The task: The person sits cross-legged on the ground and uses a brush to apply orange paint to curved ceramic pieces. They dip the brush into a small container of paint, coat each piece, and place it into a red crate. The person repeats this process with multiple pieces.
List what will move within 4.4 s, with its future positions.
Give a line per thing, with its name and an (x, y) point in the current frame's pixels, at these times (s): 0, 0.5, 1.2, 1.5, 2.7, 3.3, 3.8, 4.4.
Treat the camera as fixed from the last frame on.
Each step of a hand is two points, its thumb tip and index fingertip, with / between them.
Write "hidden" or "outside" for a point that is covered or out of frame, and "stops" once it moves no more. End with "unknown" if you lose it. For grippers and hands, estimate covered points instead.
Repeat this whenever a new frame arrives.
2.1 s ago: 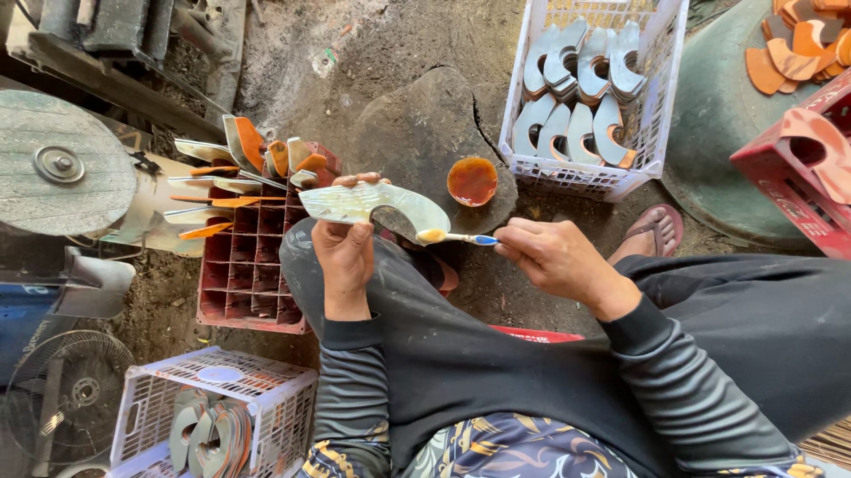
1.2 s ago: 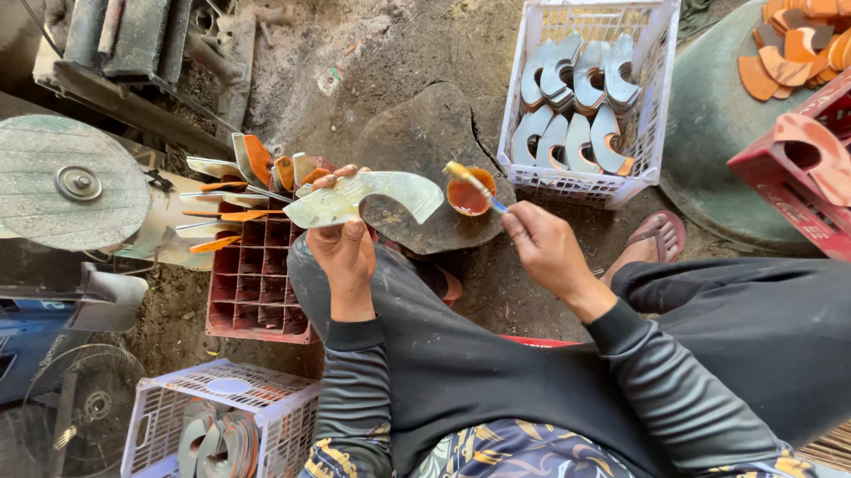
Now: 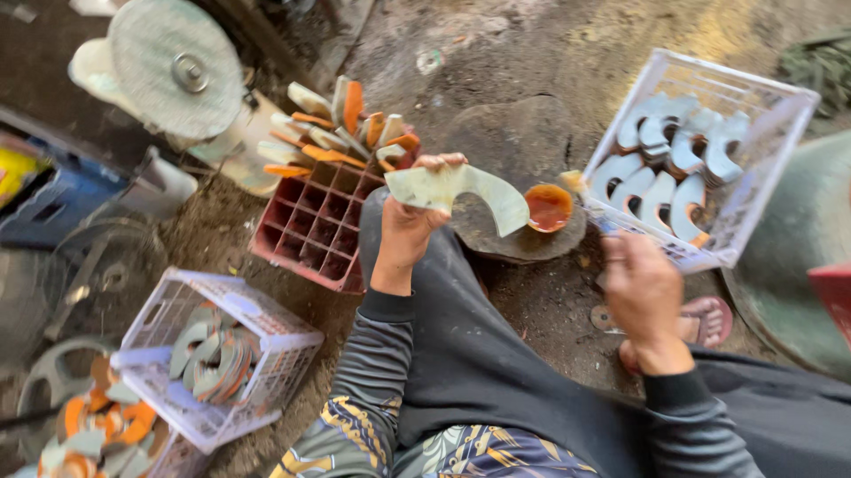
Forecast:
blue and white toothbrush: (594, 212) (513, 257) (623, 210) (655, 188) (593, 208) (588, 215) stops
pale grey curved piece: (460, 182) (408, 261) (459, 278) (299, 174) (314, 167) (322, 165) stops
left hand: (451, 217)/(440, 164) (376, 278)/(415, 223) (430, 266)/(485, 232) (298, 186)/(292, 160) (327, 168)/(297, 156) (337, 171)/(310, 156) (334, 173)/(305, 158) (340, 173)/(313, 157)
right hand: (611, 239)/(613, 239) (528, 275)/(527, 264) (629, 232)/(628, 231) (664, 224)/(653, 212) (605, 236)/(609, 228) (600, 240)/(605, 233) stops

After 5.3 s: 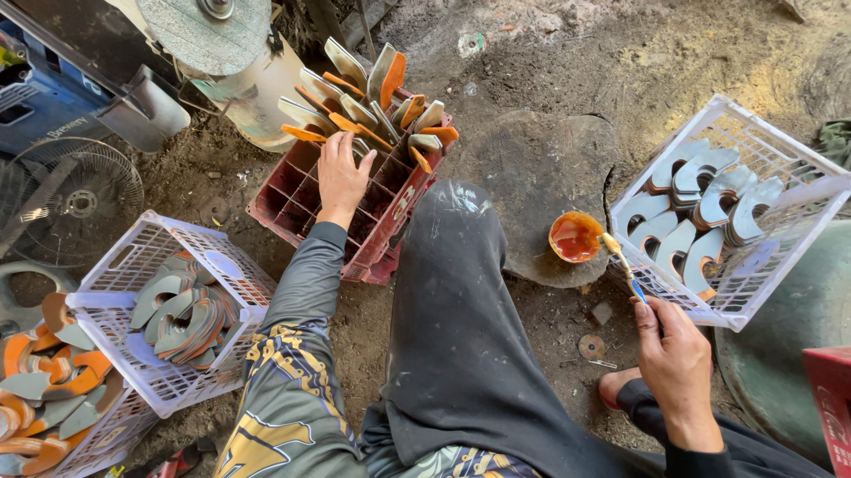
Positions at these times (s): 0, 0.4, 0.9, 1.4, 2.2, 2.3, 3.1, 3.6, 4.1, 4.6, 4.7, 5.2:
pale grey curved piece: (359, 147) (361, 146) (354, 140) (355, 138) (358, 138) (359, 139) (362, 145) (361, 143) (357, 139) (345, 137) stops
left hand: (374, 154)/(350, 131) (369, 155)/(355, 129) (364, 149)/(349, 125) (365, 147)/(348, 124) (368, 148)/(349, 123) (370, 148)/(350, 123) (371, 156)/(350, 126) (363, 155)/(344, 118) (361, 147)/(335, 120) (348, 143)/(328, 130) (351, 140)/(328, 126) (348, 137)/(330, 121)

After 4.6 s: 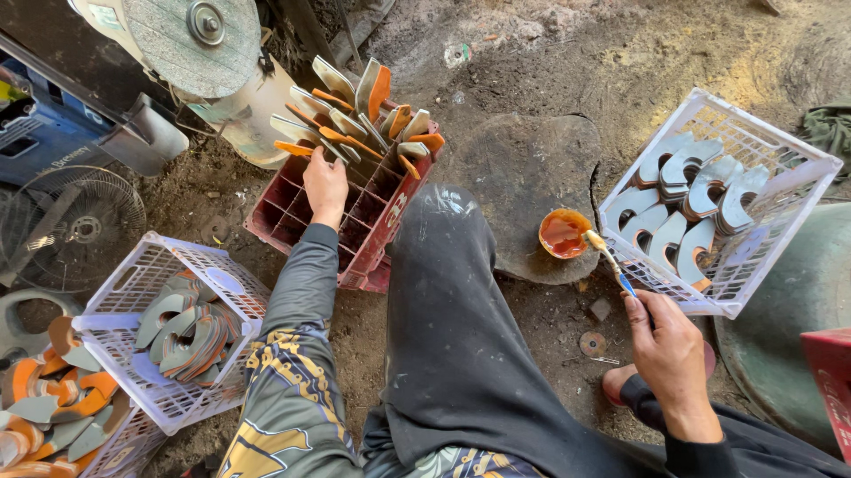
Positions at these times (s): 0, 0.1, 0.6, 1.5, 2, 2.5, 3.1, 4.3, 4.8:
blue and white toothbrush: (618, 271) (618, 270) (617, 273) (621, 260) (610, 254) (615, 256) (649, 250) outside outside
pale grey curved piece: (336, 153) (333, 150) (332, 150) (344, 150) (350, 155) (346, 152) (384, 149) stops
left hand: (339, 159)/(320, 147) (342, 156)/(320, 144) (339, 153)/(321, 139) (344, 162)/(325, 140) (353, 168)/(336, 148) (363, 173)/(328, 143) (334, 189)/(304, 174) (724, 461)/(730, 410) (674, 413)/(648, 403)
right hand: (629, 299)/(634, 293) (629, 300)/(634, 293) (628, 301)/(632, 294) (633, 288)/(637, 283) (622, 284)/(627, 281) (627, 286)/(632, 281) (657, 287)/(653, 274) outside outside

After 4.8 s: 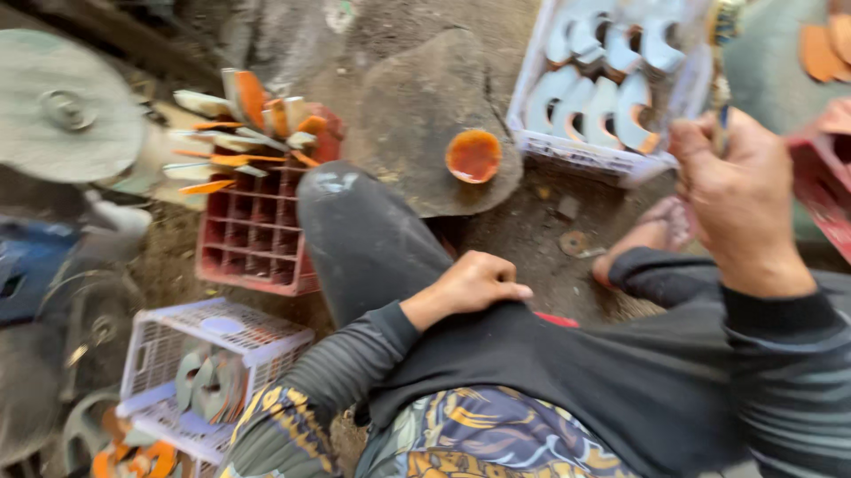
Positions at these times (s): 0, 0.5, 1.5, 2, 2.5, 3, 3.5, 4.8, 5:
blue and white toothbrush: (721, 96) (708, 75) (762, 81) (529, 85) (484, 128) (502, 109) (491, 134) (416, 155) (414, 165)
orange curved piece: hidden (772, 113) (743, 138) (491, 138) (454, 176) (456, 172) (435, 168) (291, 137) (298, 138)
left hand: (523, 285)/(507, 287) (489, 163)/(456, 84) (477, 168)/(475, 132) (428, 154)/(469, 164) (416, 183)/(464, 185) (411, 181)/(455, 193) (432, 193)/(447, 176) (274, 142)/(314, 139) (283, 143)/(320, 139)
right hand: (678, 121)/(676, 149) (689, 82)/(672, 138) (735, 116)/(773, 100) (502, 131)/(513, 112) (460, 165)/(467, 148) (474, 151)/(476, 128) (471, 151)/(467, 161) (428, 156)/(442, 154) (420, 173)/(432, 162)

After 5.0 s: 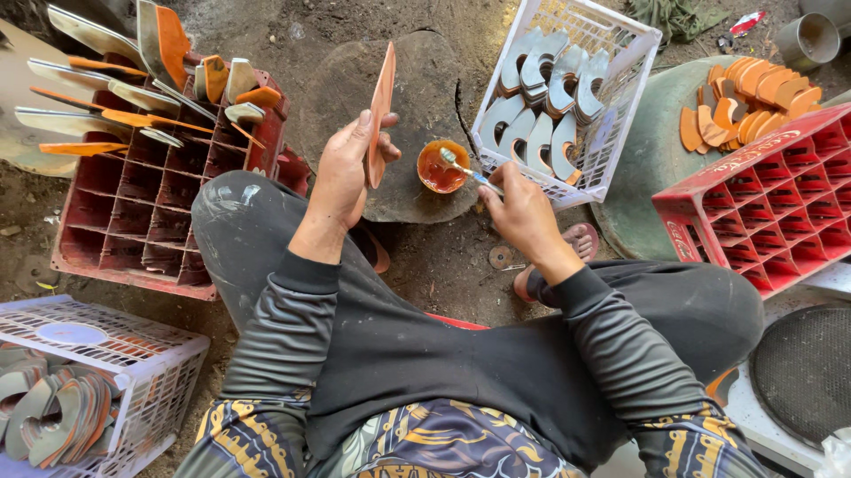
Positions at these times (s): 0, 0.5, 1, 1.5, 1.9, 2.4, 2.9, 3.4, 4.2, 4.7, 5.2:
blue and white toothbrush: (477, 177) (479, 171) (487, 171) (493, 164) (499, 158) (486, 185) (499, 152) (498, 156) (520, 116) (502, 138) (518, 134)
orange curved piece: (382, 113) (391, 114) (391, 118) (403, 119) (400, 113) (397, 108) (387, 97) (380, 97) (387, 106) (384, 103) (397, 107)
left hand: (362, 112)/(394, 119) (384, 123)/(398, 126) (372, 113)/(399, 127) (378, 115)/(409, 128) (377, 113)/(405, 122) (382, 120)/(400, 126) (377, 115)/(393, 113) (365, 109)/(390, 116) (369, 114)/(392, 119) (365, 113)/(390, 118) (377, 114)/(401, 121)
right hand: (481, 186)/(496, 179) (495, 179)/(505, 176) (499, 188)/(517, 186) (509, 184)/(517, 183) (523, 177)/(514, 187) (501, 194)/(509, 208) (528, 171)/(513, 177) (517, 170)/(511, 182) (535, 154)/(526, 158) (522, 156)/(534, 167) (551, 154)/(543, 170)

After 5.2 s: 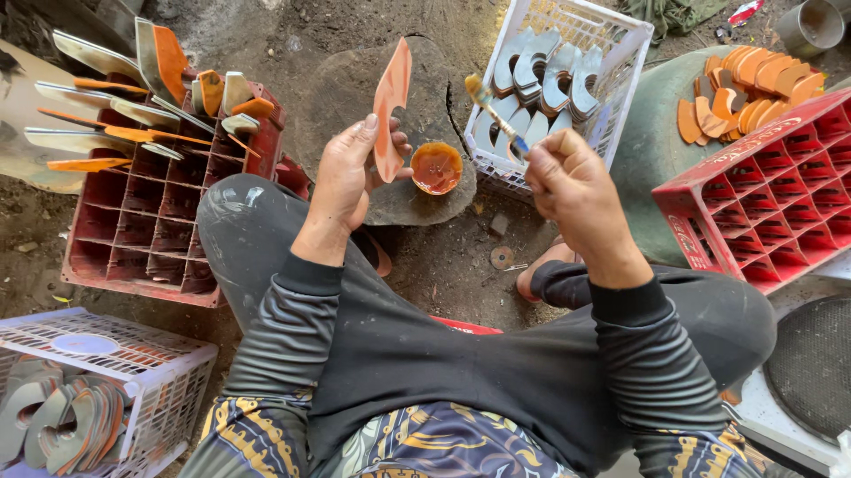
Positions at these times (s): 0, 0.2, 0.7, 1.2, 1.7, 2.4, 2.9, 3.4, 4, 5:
blue and white toothbrush: (509, 130) (559, 95) (497, 149) (485, 164) (524, 141) (467, 177) (470, 177) (487, 170) (536, 140) (495, 167)
orange curved piece: (388, 109) (400, 115) (437, 130) (446, 141) (435, 133) (439, 142) (441, 142) (437, 141) (431, 139) (455, 148)
left hand: (369, 117)/(394, 122) (380, 122)/(404, 131) (406, 137)/(440, 154) (417, 144)/(448, 164) (403, 139)/(436, 158) (397, 137)/(437, 167) (397, 138)/(433, 170) (397, 140)/(429, 170) (392, 138)/(421, 170) (451, 192)/(436, 164)
right hand: (543, 148)/(536, 164) (598, 98)/(568, 128) (512, 167)/(516, 164) (514, 176)/(518, 175) (530, 164)/(539, 165) (483, 201)/(488, 200) (492, 194)/(500, 191) (499, 190)/(504, 188) (536, 167)/(544, 170) (515, 187)/(527, 180)

